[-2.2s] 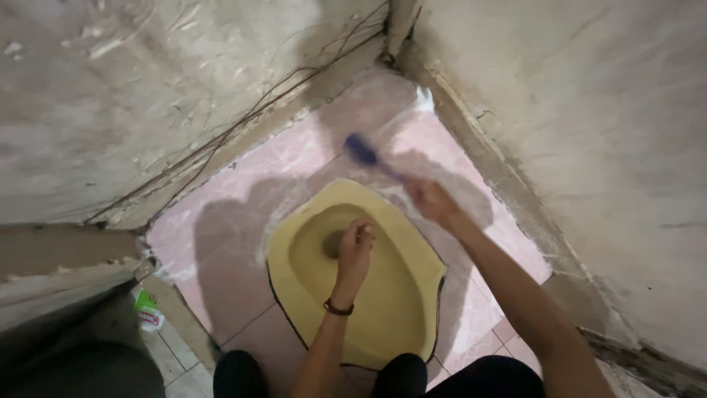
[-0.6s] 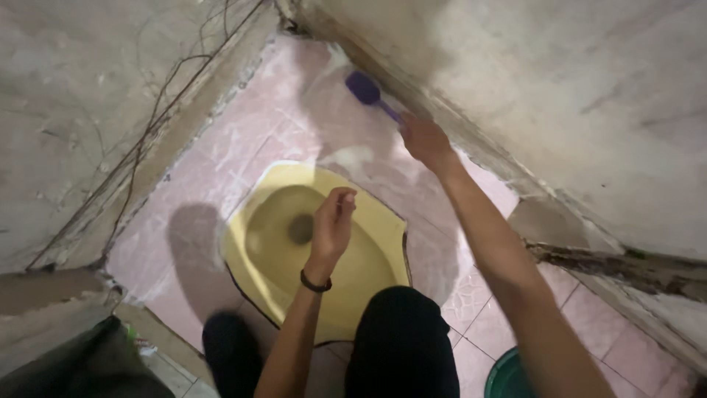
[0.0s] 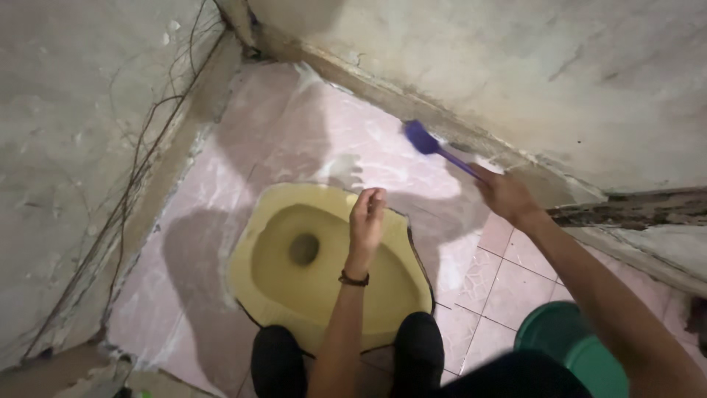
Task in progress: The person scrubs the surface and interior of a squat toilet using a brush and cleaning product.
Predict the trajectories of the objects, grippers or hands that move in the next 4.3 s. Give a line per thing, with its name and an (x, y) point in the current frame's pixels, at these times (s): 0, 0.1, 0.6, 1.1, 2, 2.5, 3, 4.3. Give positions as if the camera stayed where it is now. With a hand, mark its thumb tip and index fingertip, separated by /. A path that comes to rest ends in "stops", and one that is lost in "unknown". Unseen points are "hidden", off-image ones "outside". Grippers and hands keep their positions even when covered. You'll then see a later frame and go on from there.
purple long-handled scrub brush: (446, 155) (420, 145) (357, 153) (336, 194) (377, 177) (329, 199) (291, 198) (331, 200)
left hand: (380, 194)/(384, 194) (371, 198)/(377, 196) (335, 218)/(342, 216) (328, 222)/(336, 222) (338, 231)/(339, 229) (338, 232)/(344, 234) (307, 235)/(310, 243) (336, 243)/(336, 251)
right hand: (476, 184)/(471, 164) (447, 170)/(439, 149) (385, 179)/(379, 164) (375, 221)/(368, 204) (385, 209)/(387, 197) (344, 233)/(341, 225) (381, 208)/(374, 197) (380, 194)/(376, 184)

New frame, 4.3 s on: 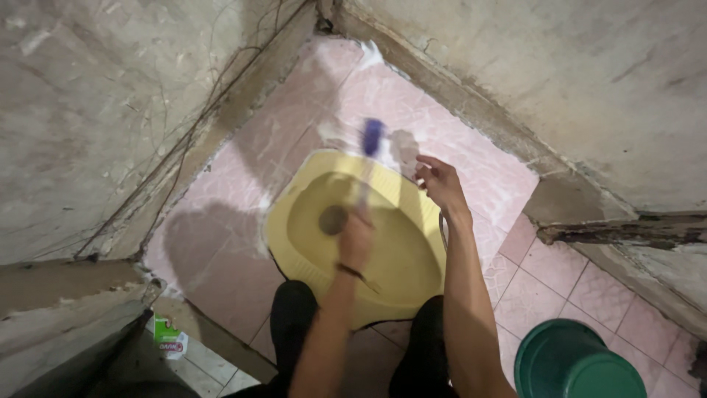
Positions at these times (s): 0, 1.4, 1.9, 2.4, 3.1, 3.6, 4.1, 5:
purple long-handled scrub brush: (368, 168) (320, 153) (335, 153) (337, 149) (325, 160) (321, 147) (341, 154) (319, 138)
left hand: (365, 209)/(363, 218) (322, 190)/(324, 201) (335, 186)/(335, 198) (341, 186)/(341, 200) (330, 199)/(331, 209) (329, 181)/(330, 190) (343, 184)/(343, 199) (326, 173)/(328, 185)
right hand: (419, 167)/(416, 158) (420, 162)/(416, 162) (414, 168)/(410, 169) (402, 188)/(406, 191) (401, 175)/(404, 179) (391, 169)/(393, 175) (397, 170)/(396, 171) (401, 167)/(402, 169)

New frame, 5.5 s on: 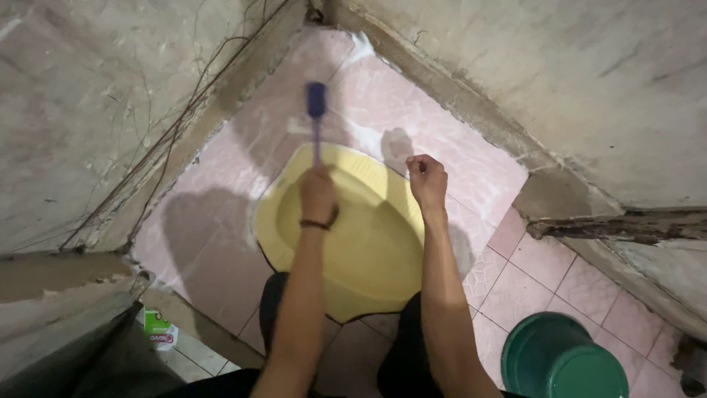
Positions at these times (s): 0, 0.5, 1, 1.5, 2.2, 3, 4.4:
purple long-handled scrub brush: (317, 132) (317, 134) (324, 140) (318, 141) (297, 159) (287, 120) (295, 115)
left hand: (321, 164)/(330, 172) (321, 167)/(322, 181) (326, 170)/(329, 181) (324, 177)/(324, 186) (308, 194)/(309, 204) (294, 150)/(298, 164) (303, 149)/(303, 153)
right hand: (411, 159)/(411, 160) (401, 164)/(402, 164) (392, 166)/(392, 167) (386, 166)/(388, 169) (385, 167)/(388, 168) (384, 170)/(385, 173) (380, 166)/(379, 168)

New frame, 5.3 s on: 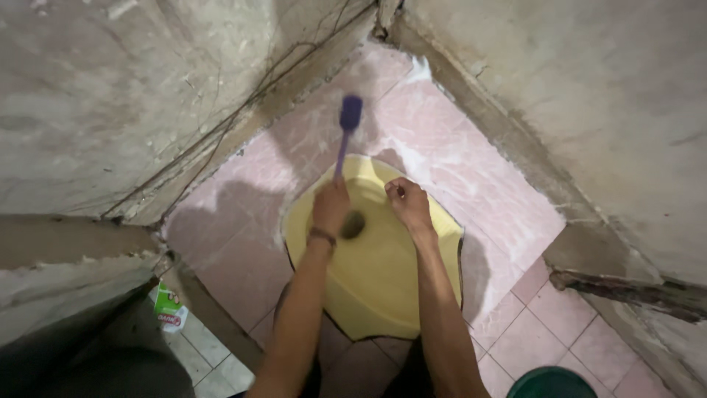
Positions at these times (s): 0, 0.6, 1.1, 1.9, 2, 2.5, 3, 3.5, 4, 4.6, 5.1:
purple long-handled scrub brush: (345, 143) (334, 118) (322, 128) (331, 167) (320, 147) (308, 155) (291, 156) (292, 155) (319, 152) (339, 150) (344, 147)
left hand: (342, 180)/(338, 188) (345, 160)/(335, 165) (323, 160)/(324, 175) (334, 209)/(330, 216) (322, 186)/(319, 193) (314, 192)/(315, 207) (299, 192)/(303, 206) (299, 194)/(302, 207) (321, 186)/(321, 198) (337, 186)/(332, 200) (334, 187)/(331, 198)
right hand: (389, 186)/(390, 187) (387, 182)/(387, 183) (384, 186)/(384, 187) (383, 185)/(382, 186) (382, 184)/(382, 185) (378, 183)/(379, 183) (376, 182)/(376, 182) (375, 183)/(378, 185) (379, 185)/(380, 185) (383, 185)/(384, 184) (390, 181)/(389, 182)

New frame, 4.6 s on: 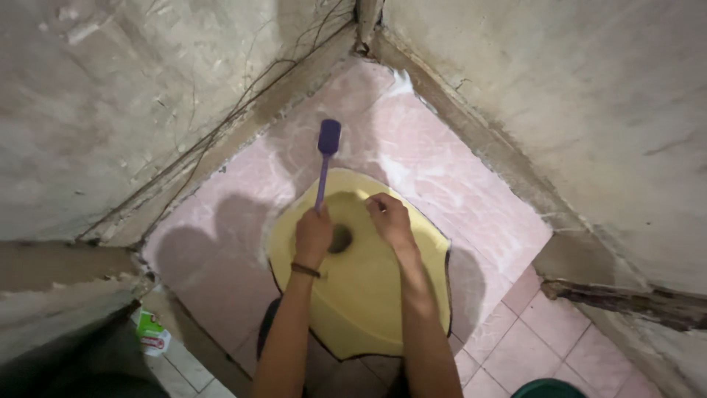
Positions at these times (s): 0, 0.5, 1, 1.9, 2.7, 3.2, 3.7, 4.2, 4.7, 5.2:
purple long-handled scrub brush: (325, 168) (330, 165) (333, 154) (349, 146) (373, 113) (369, 95) (340, 89) (347, 88) (337, 90) (350, 105)
left hand: (324, 204)/(320, 218) (322, 204)/(319, 216) (324, 189)/(319, 203) (339, 175)/(335, 191) (362, 141)/(354, 153) (357, 122)/(350, 136) (334, 117)/(330, 135) (342, 118)/(338, 136) (335, 118)/(330, 133) (351, 127)/(345, 141)
right hand: (369, 202)/(370, 201) (376, 198)/(375, 199) (378, 198)/(378, 200) (375, 199)/(375, 200) (407, 192)/(408, 191) (398, 185)/(398, 185) (386, 142)/(390, 145) (388, 150)/(391, 152) (394, 161)/(397, 163) (400, 173)/(404, 174)

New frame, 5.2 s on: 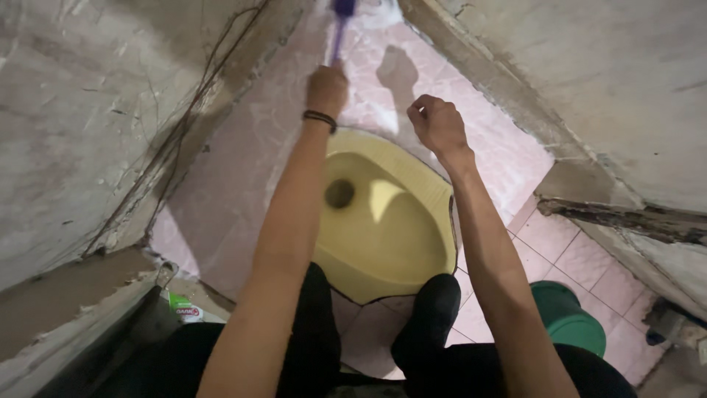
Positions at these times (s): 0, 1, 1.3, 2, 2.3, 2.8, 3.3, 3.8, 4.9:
purple long-handled scrub brush: (339, 31) (365, 58) (320, 52) (321, 70) (367, 97) (372, 111) (386, 117) (392, 122) (341, 84)
left hand: (344, 60)/(339, 78) (358, 93)/(344, 106) (325, 90)/(318, 105) (312, 105)/(306, 119) (349, 125)/(340, 139) (355, 141)/(348, 150) (370, 153)/(360, 163) (369, 161)/(369, 159) (339, 118)/(334, 137)
right hand: (411, 110)/(414, 110) (415, 119)/(417, 118) (417, 117)/(419, 117) (419, 119)/(421, 119) (417, 118)/(418, 117) (417, 125)/(418, 123) (422, 123)/(424, 123) (425, 126)/(427, 124) (426, 128)/(428, 127)

